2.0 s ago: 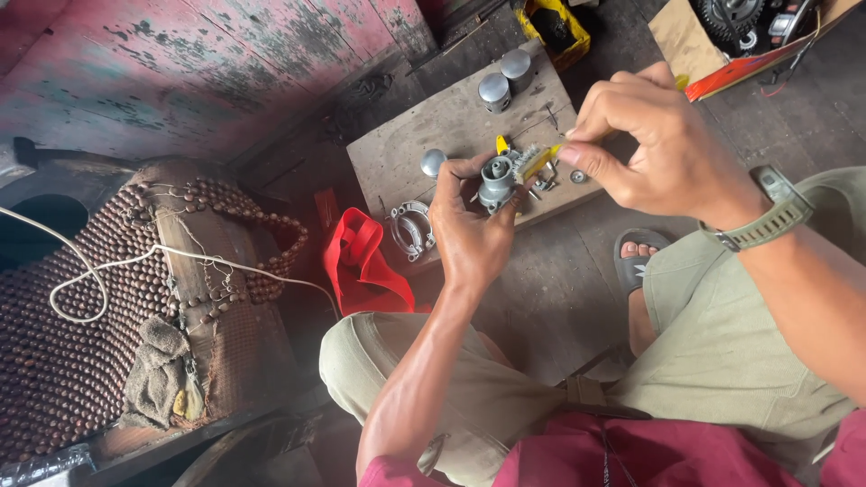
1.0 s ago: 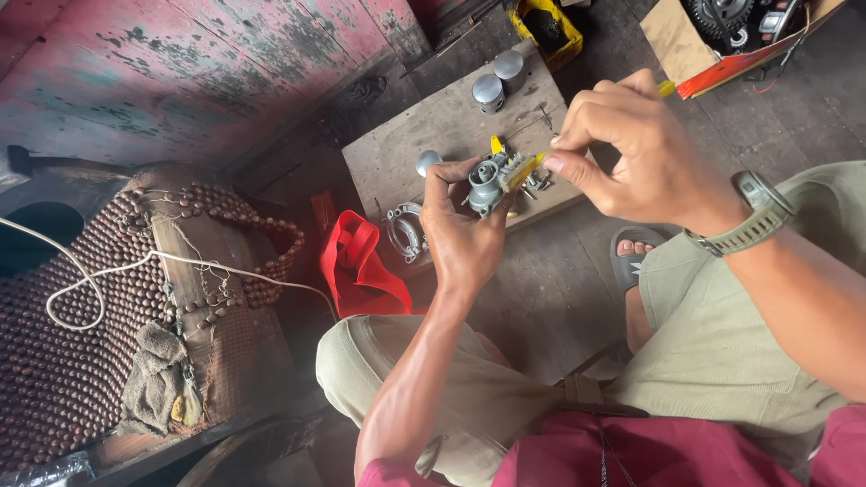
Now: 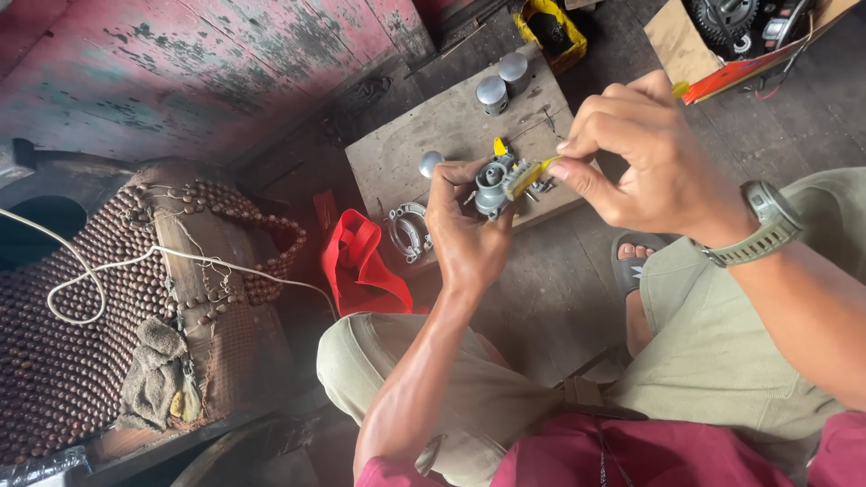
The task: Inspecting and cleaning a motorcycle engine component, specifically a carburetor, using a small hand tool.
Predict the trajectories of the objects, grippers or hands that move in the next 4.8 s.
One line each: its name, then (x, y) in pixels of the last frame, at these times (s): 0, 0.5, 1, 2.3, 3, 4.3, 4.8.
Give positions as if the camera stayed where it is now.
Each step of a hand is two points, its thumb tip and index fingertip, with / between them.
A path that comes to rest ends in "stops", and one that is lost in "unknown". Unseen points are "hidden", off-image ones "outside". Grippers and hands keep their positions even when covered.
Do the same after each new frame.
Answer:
silver metal carburetor body: (494, 185) (492, 193) (489, 198) (493, 202) (505, 193) (502, 212) (504, 209)
yellow toothbrush: (591, 139) (576, 169) (589, 158) (607, 156) (603, 162) (588, 175) (603, 157)
left hand: (514, 198)/(485, 173) (520, 188)/(482, 167) (524, 198)/(480, 174) (501, 213)/(488, 174) (491, 185)/(508, 169) (476, 188)/(513, 185) (488, 189)/(509, 186)
right hand: (549, 166)/(581, 168) (530, 203)/(559, 201) (540, 193)/(566, 193) (566, 180)/(582, 169) (558, 193)/(576, 192) (549, 208)/(567, 204) (559, 190)/(581, 189)

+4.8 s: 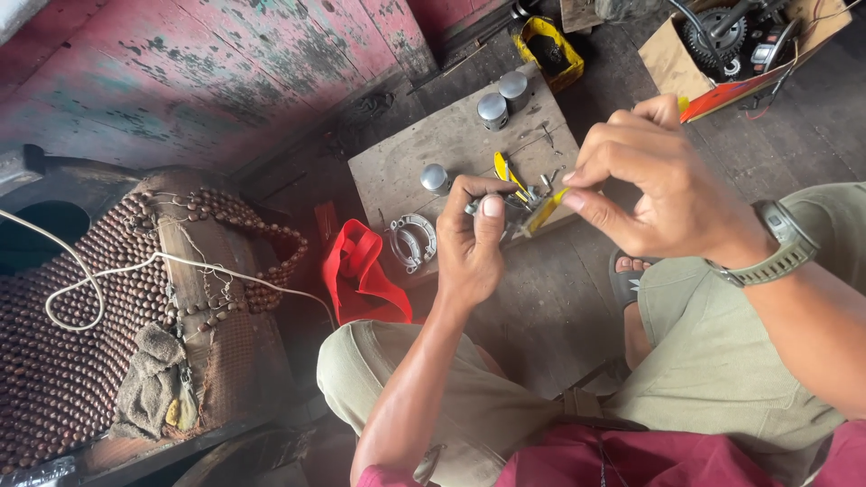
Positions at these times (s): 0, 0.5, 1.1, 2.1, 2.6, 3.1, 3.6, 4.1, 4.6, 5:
yellow toothbrush: (602, 166) (584, 188) (591, 180) (601, 168) (590, 187) (604, 169) (594, 181) (585, 195) (602, 174) (591, 189)
left hand: (492, 196)/(511, 194) (494, 199)/(510, 193) (473, 199)/(507, 197) (471, 201)/(505, 198) (483, 202)/(508, 200) (476, 205)/(505, 202) (476, 207)/(505, 201) (483, 204)/(509, 200) (473, 210)/(503, 205) (482, 206)/(507, 200)
right hand: (560, 198)/(581, 197) (548, 224)/(565, 218) (552, 217)/(570, 214) (561, 199)/(580, 197) (551, 225)/(566, 220) (563, 201)/(582, 199) (554, 219)/(572, 217) (548, 232)/(563, 227) (559, 206)/(580, 204) (551, 229)/(566, 229)

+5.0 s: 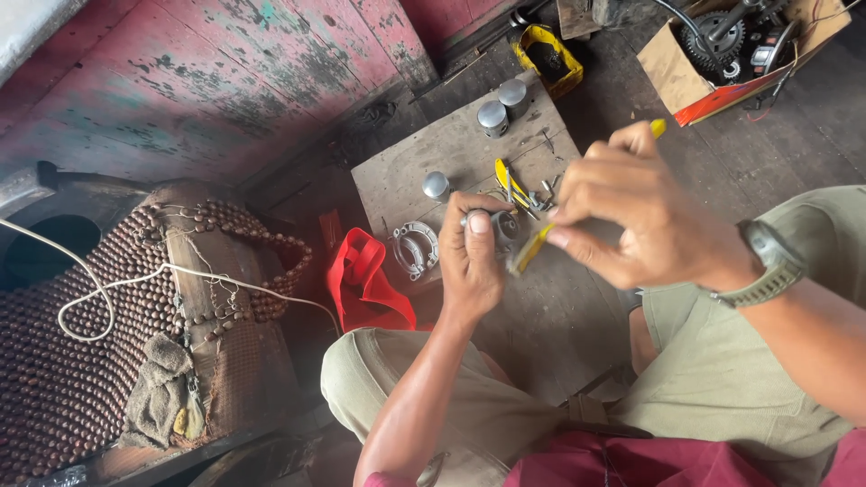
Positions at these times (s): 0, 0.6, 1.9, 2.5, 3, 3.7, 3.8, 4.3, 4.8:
silver metal carburetor body: (503, 230) (503, 229) (511, 213) (511, 213) (511, 211) (512, 212) (512, 211) stops
yellow toothbrush: (586, 199) (589, 194) (610, 170) (617, 165) (605, 182) (611, 172) (611, 172) (620, 165) (621, 164)
left hand: (478, 217)/(505, 210) (476, 212)/(505, 208) (491, 214)/(505, 194) (491, 220)/(507, 193) (495, 218)/(508, 192) (497, 218)/(507, 192) (495, 217)/(508, 191) (497, 216)/(521, 182) (497, 213)/(522, 175)
right hand: (548, 239)/(563, 238) (548, 232)/(566, 230) (564, 200)/(586, 200) (572, 192)/(591, 193) (560, 211)/(585, 211) (567, 199)/(589, 199) (565, 201)/(587, 202) (573, 189)/(596, 191) (575, 188)/(598, 190)

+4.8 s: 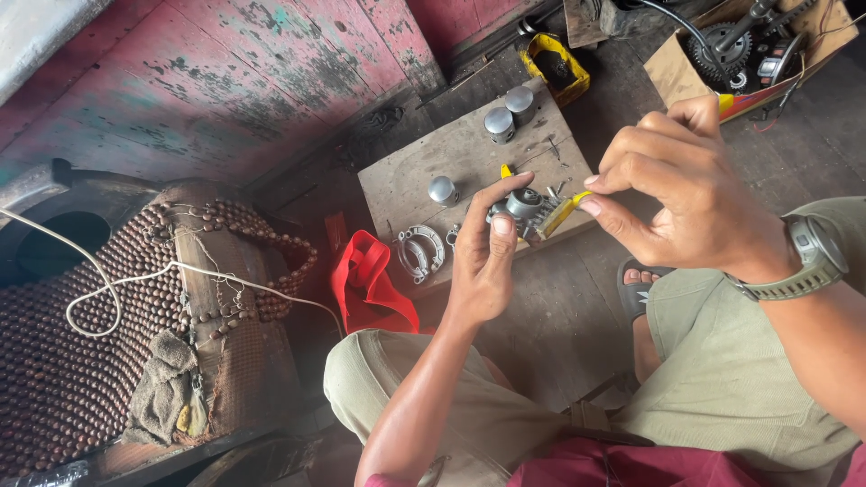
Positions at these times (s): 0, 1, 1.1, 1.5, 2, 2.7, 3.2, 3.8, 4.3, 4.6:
right hand: (581, 193)/(603, 196) (584, 189)/(609, 190) (584, 189)/(609, 190) (591, 180)/(613, 181) (587, 182)/(610, 183) (576, 201)/(595, 196) (583, 191)/(605, 188) (583, 194)/(602, 190) (590, 182)/(610, 181) (589, 186)/(609, 182)

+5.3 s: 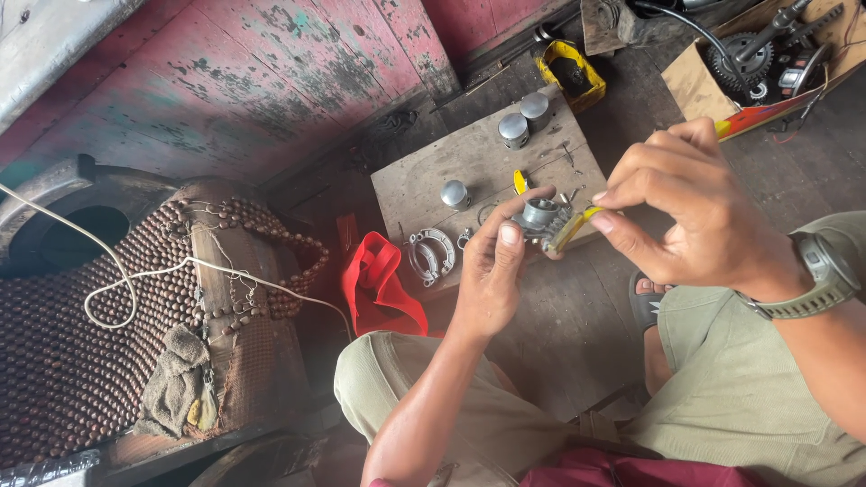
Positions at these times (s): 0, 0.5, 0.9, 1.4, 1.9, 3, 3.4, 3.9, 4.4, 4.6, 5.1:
silver metal carburetor body: (540, 219) (544, 238) (548, 231) (533, 228) (539, 216) stops
left hand: (512, 226)/(551, 193) (519, 246)/(559, 210) (518, 239)/(559, 206) (508, 244)/(528, 205) (514, 228)/(536, 193) (520, 236)/(541, 193) stops
right hand: (594, 216)/(611, 210) (609, 216)/(626, 212) (612, 220)/(626, 217) (591, 215)/(609, 214) (602, 199)/(616, 198) (593, 215)/(607, 214) (597, 211)/(611, 210) (598, 212)/(609, 209) (597, 208)/(608, 207) (594, 210)/(602, 208) (592, 215)/(598, 212)

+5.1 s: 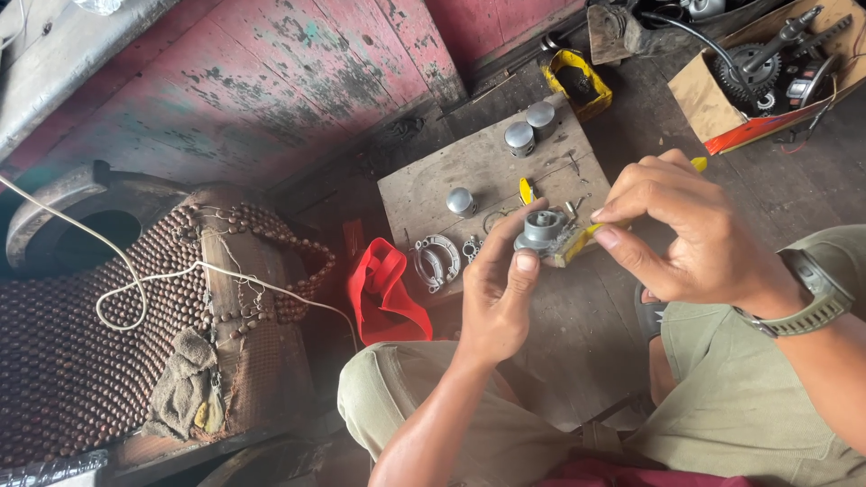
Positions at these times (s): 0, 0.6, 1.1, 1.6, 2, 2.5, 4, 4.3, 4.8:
silver metal carburetor body: (543, 231) (550, 234) (539, 232) (541, 234) (511, 185) (523, 225) (532, 217) stops
yellow toothbrush: (625, 212) (620, 217) (628, 207) (629, 209) (649, 191) (656, 176) (600, 210) (612, 208) (611, 213)
left hand: (531, 253)/(544, 206) (537, 255)/(552, 209) (526, 255)/(543, 207) (524, 258)/(545, 210) (477, 197)/(455, 119) (491, 225)/(527, 196) (509, 226)/(537, 190) (503, 225)/(540, 188) (501, 236)/(543, 188)
right hand: (599, 228)/(604, 226) (597, 232)/(599, 230) (601, 220)/(606, 218) (600, 225)/(609, 222) (625, 200)/(629, 190) (640, 176)/(666, 159) (584, 223)/(591, 211) (586, 222)/(594, 213) (590, 224)/(598, 211)

